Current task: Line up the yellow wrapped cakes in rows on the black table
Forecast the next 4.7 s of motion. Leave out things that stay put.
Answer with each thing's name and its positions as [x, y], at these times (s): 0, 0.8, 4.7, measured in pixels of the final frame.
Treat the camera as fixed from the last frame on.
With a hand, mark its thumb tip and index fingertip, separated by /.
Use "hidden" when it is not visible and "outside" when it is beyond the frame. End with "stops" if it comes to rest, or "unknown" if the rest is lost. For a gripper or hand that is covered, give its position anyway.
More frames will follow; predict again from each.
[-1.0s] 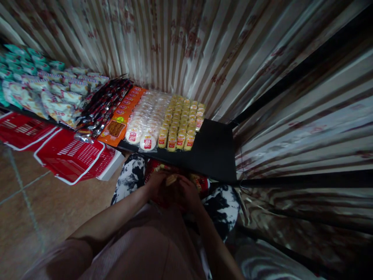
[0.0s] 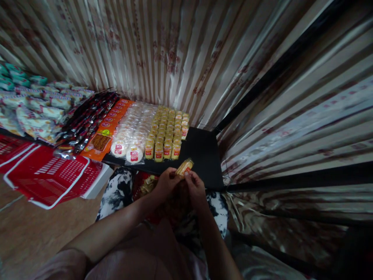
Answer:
yellow wrapped cake: [185, 167] [198, 146] [184, 133]
left hand: [182, 176]/[181, 173] [198, 160]/[197, 150] [158, 195]/[157, 187]
right hand: [186, 172]/[182, 172] [197, 152]/[197, 150] [163, 188]/[165, 181]

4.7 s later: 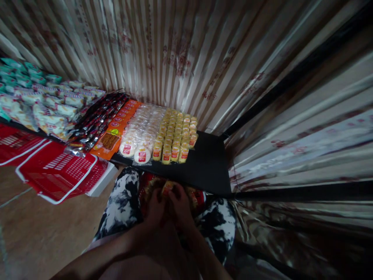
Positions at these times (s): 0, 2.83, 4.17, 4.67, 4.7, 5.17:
yellow wrapped cake: [167, 187] [191, 144] stops
left hand: [164, 198]/[163, 190] [199, 165]/[199, 159] unknown
right hand: [170, 191]/[172, 184] [199, 154]/[199, 148] unknown

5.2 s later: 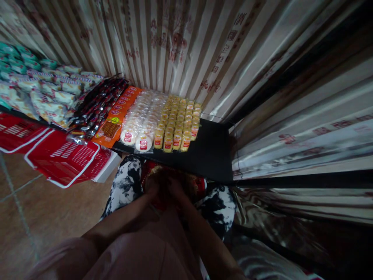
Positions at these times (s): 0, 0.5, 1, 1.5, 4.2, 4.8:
yellow wrapped cake: hidden [165, 176] [189, 166] [199, 157] [194, 137] [194, 137]
left hand: [159, 178]/[160, 177] [163, 174]/[163, 169] [183, 167]/[182, 158] [198, 163]/[198, 152] unknown

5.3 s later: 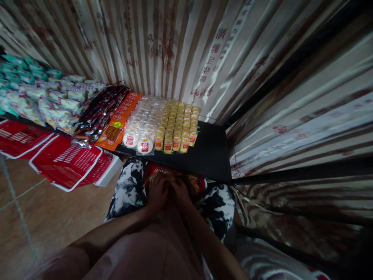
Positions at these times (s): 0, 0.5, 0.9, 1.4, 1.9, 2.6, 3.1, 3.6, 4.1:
yellow wrapped cake: hidden [178, 171] [196, 156] [195, 144] [193, 143] stops
yellow wrapped cake: hidden hidden hidden hidden hidden hidden hidden [179, 180] [188, 168]
left hand: [165, 188]/[169, 181] [173, 176]/[173, 173] [188, 165]/[190, 157] [191, 162]/[195, 150] [190, 159]/[194, 148] [168, 184]/[173, 178] unknown
right hand: [171, 179]/[169, 177] [179, 176]/[179, 170] [197, 159]/[199, 152] [196, 148]/[198, 141] [194, 148]/[195, 141] [172, 185]/[171, 186] [171, 189]/[169, 184] unknown

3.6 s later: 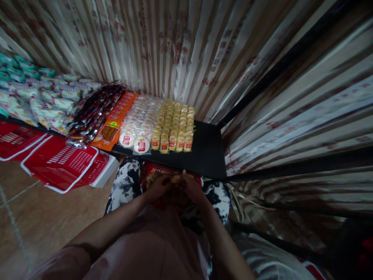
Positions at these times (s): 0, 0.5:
yellow wrapped cake: [176, 179] [185, 166]
left hand: [171, 184]/[174, 178] [180, 172]/[181, 170]

